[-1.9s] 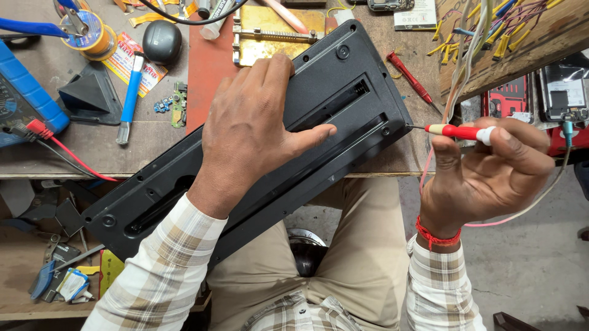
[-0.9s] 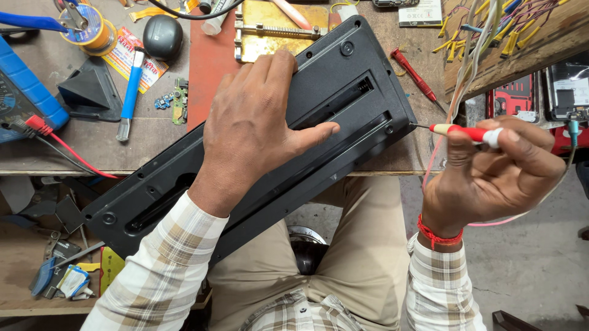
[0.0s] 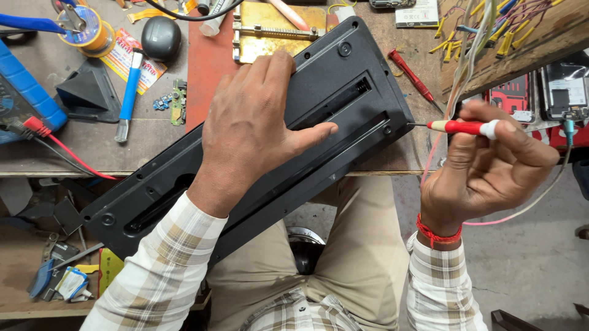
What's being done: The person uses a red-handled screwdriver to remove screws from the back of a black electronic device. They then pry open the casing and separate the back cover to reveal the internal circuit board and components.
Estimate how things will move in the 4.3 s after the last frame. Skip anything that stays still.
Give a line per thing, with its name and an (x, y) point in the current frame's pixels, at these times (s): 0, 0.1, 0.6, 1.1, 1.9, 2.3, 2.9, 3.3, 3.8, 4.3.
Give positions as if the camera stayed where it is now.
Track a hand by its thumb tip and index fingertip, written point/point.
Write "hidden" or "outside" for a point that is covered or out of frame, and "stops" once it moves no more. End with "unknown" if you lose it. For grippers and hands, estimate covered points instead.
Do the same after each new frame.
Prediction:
red and cream screwdriver with white cap: (457, 127) (458, 128) (464, 157) (457, 155) (423, 162) (414, 158) (478, 171) (335, 224) (281, 216) (287, 208)
left hand: (331, 128)/(288, 75) (331, 127)/(286, 73) (328, 125)/(286, 74) (328, 126)/(285, 76) (328, 120)/(283, 72) (329, 122)/(287, 72) (330, 124)/(286, 73) (328, 120)/(284, 75) (329, 119)/(284, 71) (327, 112)/(283, 64)
right hand: (460, 122)/(503, 129) (453, 127)/(507, 135) (473, 156)/(522, 172) (457, 148)/(509, 172) (428, 166)/(453, 189) (414, 164)/(432, 171) (530, 169)/(517, 171) (321, 213)/(316, 204) (262, 208)/(255, 211) (260, 195)/(259, 199)

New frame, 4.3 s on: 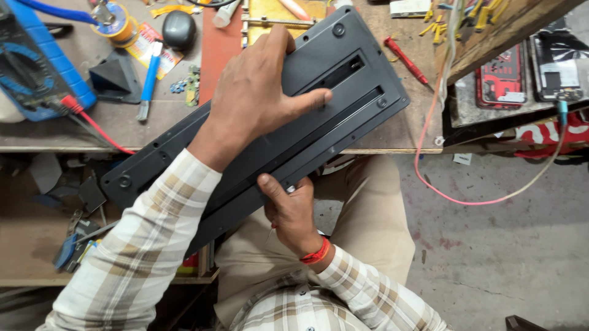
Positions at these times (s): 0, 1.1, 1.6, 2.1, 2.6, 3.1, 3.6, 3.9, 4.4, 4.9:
red and cream screwdriver with white cap: (291, 189) (310, 176) (300, 191) (267, 188) (269, 176) (289, 193) (306, 170) (321, 164) (378, 119) hidden
black plastic back cover: (258, 127) (273, 122) (266, 133) (238, 125) (236, 126) (260, 107) (286, 84) (282, 83) (286, 90) (280, 91)
black electronic keyboard body: (258, 127) (267, 126) (254, 141) (224, 135) (223, 133) (248, 112) (277, 88) (272, 86) (274, 95) (272, 94)
left hand: (327, 96)/(286, 52) (125, 228)/(148, 199) (147, 220)/(163, 195) (148, 211)/(157, 188) (126, 222)/(133, 201) (120, 187)/(128, 168) (141, 136)/(140, 110) (139, 125)/(136, 102) (146, 134)/(129, 108) (130, 169)/(136, 133)
right hand: (266, 176)/(265, 182) (279, 163)/(291, 165) (268, 183)/(283, 182) (231, 182)/(244, 180) (235, 167)/(246, 165) (286, 133)/(289, 150) (313, 101)/(308, 120) (298, 115)/(305, 143) (334, 110)/(343, 99) (337, 82)/(310, 57)

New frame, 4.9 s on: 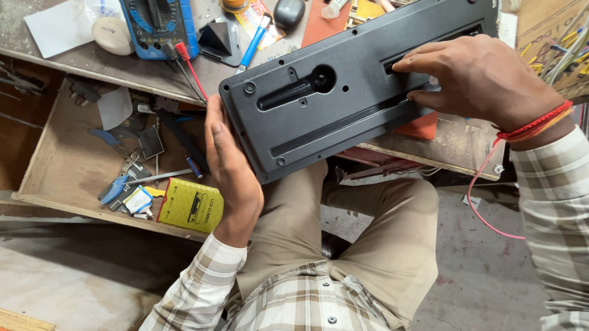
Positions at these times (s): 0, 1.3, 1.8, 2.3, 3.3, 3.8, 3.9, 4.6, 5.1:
red and cream screwdriver with white cap: hidden (432, 79) (392, 99) (375, 111) (482, 109) (468, 170) (465, 170) (476, 100) (470, 99)
black plastic back cover: (366, 88) (363, 95) (331, 118) (324, 129) (316, 136) (307, 137) (306, 137) (311, 135) (312, 134)
black electronic keyboard body: (366, 88) (356, 81) stops
left hand: (213, 124)/(216, 94) (195, 138)/(218, 104) (179, 173)/(205, 161) (185, 183)/(203, 176) (173, 176)/(197, 165) (162, 174)/(189, 164) (160, 175)/(187, 165) (155, 173)/(183, 159) (156, 171)/(183, 160)
right hand: (415, 94)/(397, 65) (415, 93)/(392, 69) (384, 115)/(357, 89) (368, 130)/(350, 109) (432, 95)/(443, 76) (479, 132)/(478, 111) (476, 131)/(474, 109) (448, 92)/(453, 83) (449, 92)/(451, 88)

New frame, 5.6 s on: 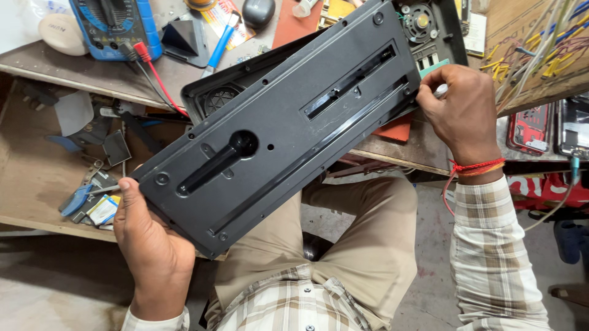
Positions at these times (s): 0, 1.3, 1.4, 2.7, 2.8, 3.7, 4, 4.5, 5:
red and cream screwdriver with white cap: (441, 90) (478, 92) (470, 93) (465, 95) (466, 95) (473, 110) (494, 97) (475, 95) (465, 96)
left hand: (120, 180)/(153, 168) (123, 180)/(153, 168) (122, 179)/(154, 167) (125, 171)/(157, 158) (125, 170)/(157, 157) (123, 169)/(156, 157) (123, 170)/(155, 158) (122, 171)/(153, 159) (119, 171)/(149, 160)
right hand: (421, 85)/(425, 89) (448, 81)/(450, 77) (439, 82)/(442, 74) (432, 90)/(429, 81) (432, 89)/(429, 80) (485, 98)/(493, 75) (523, 86)/(532, 98) (498, 80)/(511, 95) (469, 90)/(504, 89)

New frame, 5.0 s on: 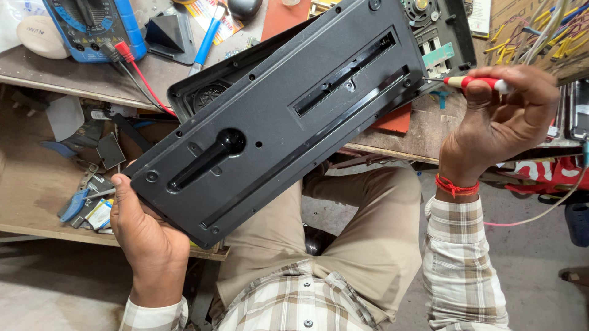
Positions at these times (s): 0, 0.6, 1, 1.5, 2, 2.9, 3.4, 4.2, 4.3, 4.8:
red and cream screwdriver with white cap: (467, 83) (466, 78) (465, 71) (480, 77) (481, 82) (479, 86) (467, 85) (467, 104) (443, 109) (436, 106)
left hand: (113, 176)/(142, 163) (105, 188)/(96, 158) (377, 125)/(375, 106) (410, 77)/(413, 66) (407, 80)/(409, 68) (408, 77)/(411, 66) (409, 76)/(411, 66) (426, 73)/(434, 57) (427, 64)/(435, 52) (135, 164)/(116, 147)
right hand: (473, 76)/(511, 73) (476, 72)/(509, 69) (476, 63)/(510, 63) (489, 70)/(535, 67) (489, 79)/(527, 78) (486, 81)/(524, 81) (472, 77)/(492, 76) (462, 102)/(478, 85) (429, 103)/(441, 87) (405, 94)/(433, 69)

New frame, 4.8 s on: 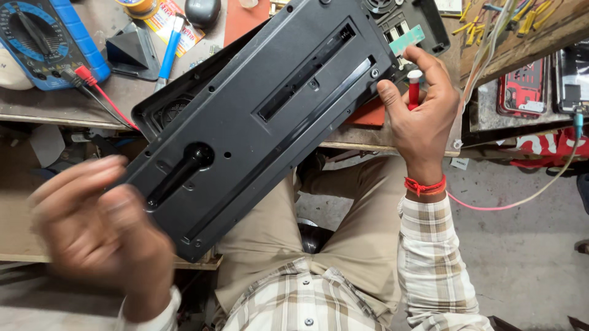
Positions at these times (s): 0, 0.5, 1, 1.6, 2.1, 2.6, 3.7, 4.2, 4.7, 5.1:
red and cream screwdriver with white cap: (413, 94) (410, 86) (433, 86) (441, 109) (432, 118) (410, 130) (367, 141) (368, 145) (363, 155) (344, 221)
black plastic back cover: (250, 135) (253, 133) (263, 118) (265, 105) (276, 87) (272, 64) (261, 80) (301, 96) (333, 104) (336, 99)
left hand: (99, 190)/(77, 175) (118, 206)/(135, 185) (107, 193)/(128, 180) (97, 191)/(114, 171) (105, 182)/(125, 168) (120, 182)/(133, 163) (201, 192)/(164, 173) (247, 203)/(199, 189) (279, 207)/(232, 213) (284, 220)/(246, 222)
right hand: (381, 85)/(406, 55) (374, 81)/(395, 50) (411, 74)/(419, 44) (431, 89)/(437, 56) (422, 95)/(426, 62) (402, 106)/(401, 75) (362, 115)/(356, 79) (379, 118)/(390, 55) (390, 127)/(408, 51) (361, 191)/(375, 111)

